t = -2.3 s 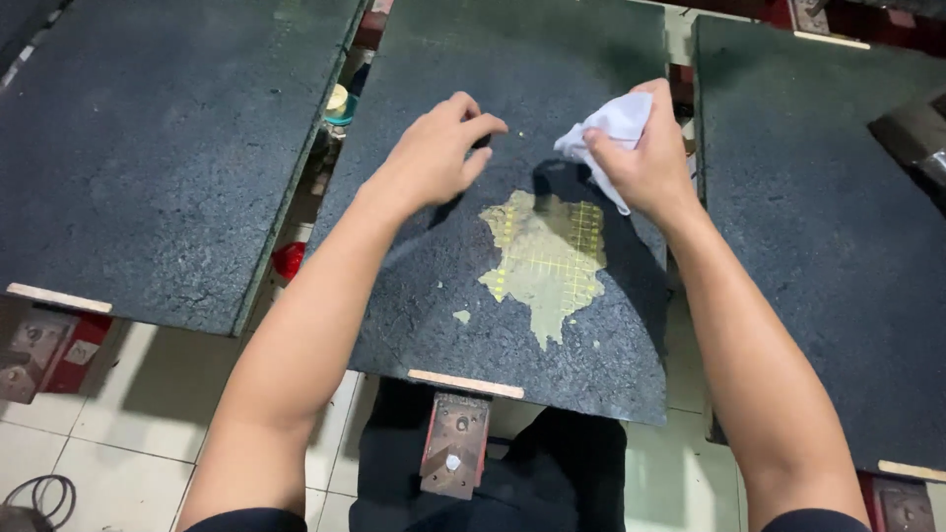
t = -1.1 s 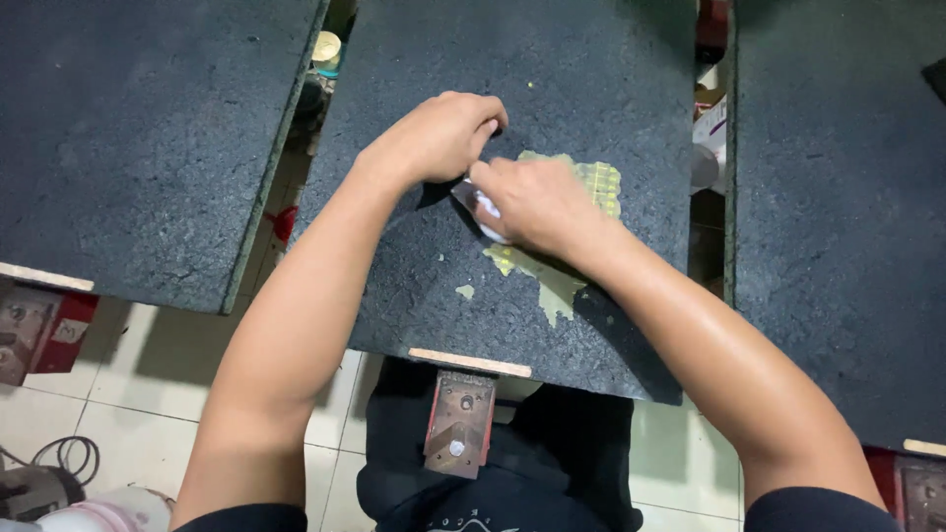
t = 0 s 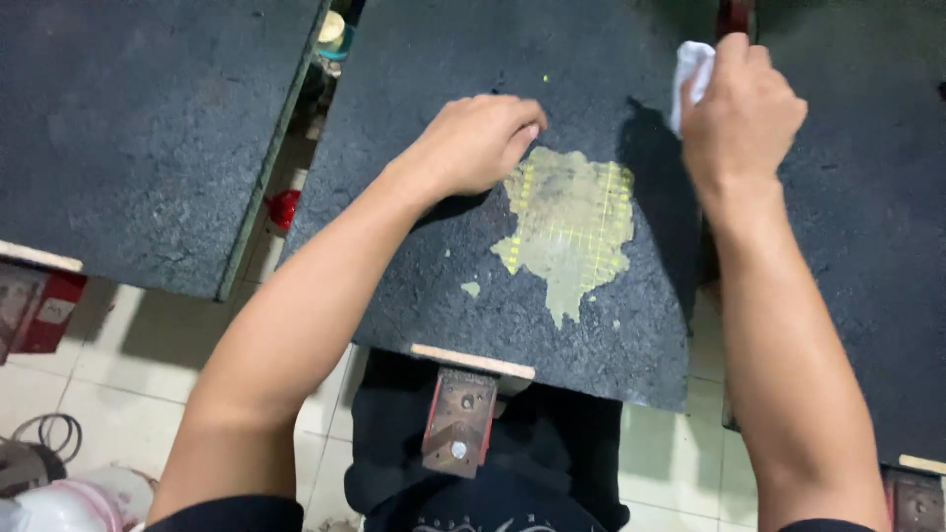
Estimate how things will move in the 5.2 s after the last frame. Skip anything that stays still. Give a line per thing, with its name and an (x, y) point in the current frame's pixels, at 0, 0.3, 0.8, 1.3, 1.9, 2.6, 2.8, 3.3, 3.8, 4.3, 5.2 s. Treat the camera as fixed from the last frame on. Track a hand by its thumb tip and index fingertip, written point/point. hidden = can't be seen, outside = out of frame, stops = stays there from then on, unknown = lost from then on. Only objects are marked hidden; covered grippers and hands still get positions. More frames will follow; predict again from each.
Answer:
white cloth rag: (692, 77) (489, 229) (713, 133) (605, 205) (606, 197) (588, 138) (576, 72) (439, 82) stops
black lump of peeled coating: (495, 87) (495, 87) (495, 87) (495, 87) (495, 87) (508, 120) (512, 128) (551, 132) (589, 137) (627, 141) (623, 129)
left hand: (534, 129)/(542, 130) (527, 103)/(543, 103) (544, 135)/(556, 136) (558, 123)/(541, 137) (607, 163)/(602, 161) (487, 118)/(492, 88) (508, 121)/(502, 115) (587, 192)/(590, 179) (547, 139)/(539, 149) (555, 172)/(550, 158) (553, 161)/(552, 154)
right hand: (706, 53)/(729, 67) (486, 243)/(490, 227) (730, 119)/(743, 127) (595, 171)/(611, 199) (599, 155)/(601, 184) (624, 124)/(627, 98) (607, 50)/(607, 20) (528, 49)/(526, 20) (565, 214)/(549, 169) (618, 154)/(625, 117) (623, 155)/(631, 116)

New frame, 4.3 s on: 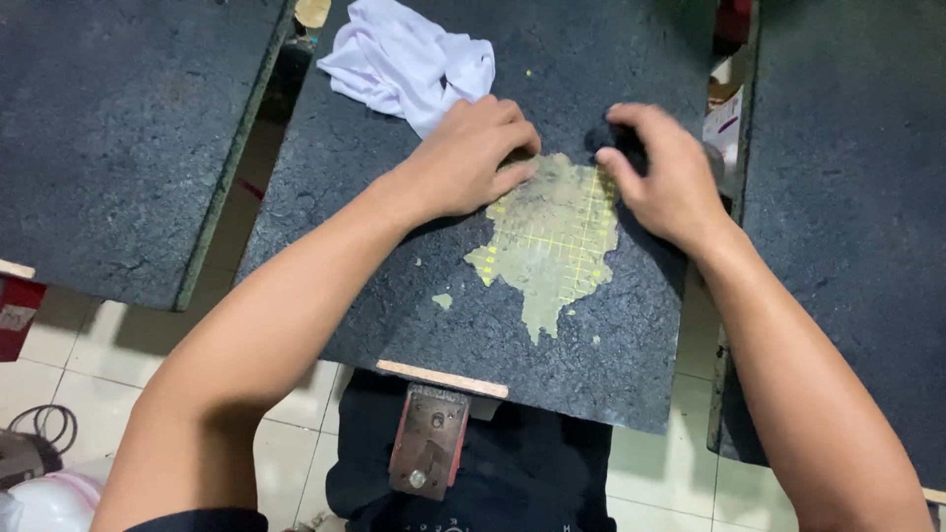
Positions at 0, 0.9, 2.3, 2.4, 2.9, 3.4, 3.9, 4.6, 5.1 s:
left hand: (535, 172)/(531, 156) (535, 160)/(533, 153) (538, 140)/(533, 138) (540, 136)/(535, 134) (539, 155)/(540, 150) (542, 144)/(536, 144) (542, 138)/(536, 136) (548, 128)/(534, 133) (550, 149)/(542, 148)
right hand: (603, 153)/(611, 114) (608, 154)/(617, 113) (608, 130)/(613, 95) (601, 145)/(606, 104) (593, 152)/(603, 99) stops

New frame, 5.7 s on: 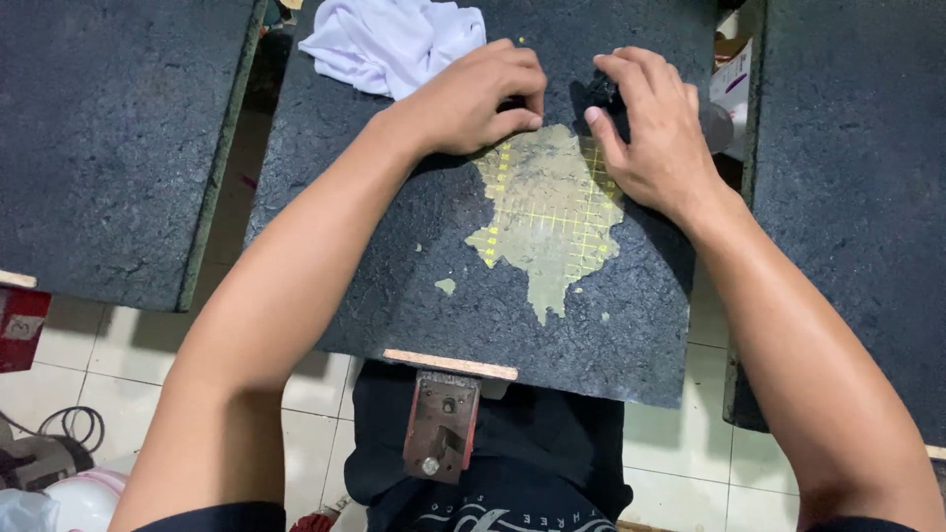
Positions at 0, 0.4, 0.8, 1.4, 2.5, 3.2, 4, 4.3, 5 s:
left hand: (541, 125)/(527, 123) (549, 113)/(536, 111) (546, 106)/(537, 110) (548, 96)/(538, 96) (551, 127)/(537, 114) (544, 101)/(544, 98) (537, 101)/(539, 95) (549, 101)/(534, 103) (546, 99)/(539, 100)
right hand: (595, 115)/(600, 63) (567, 122)/(565, 104) (547, 118)/(552, 115) (552, 109)/(556, 115) (575, 84)/(566, 87) (574, 99)/(564, 91) (564, 113)/(571, 116) (555, 110)/(565, 109) (563, 109)/(560, 99)

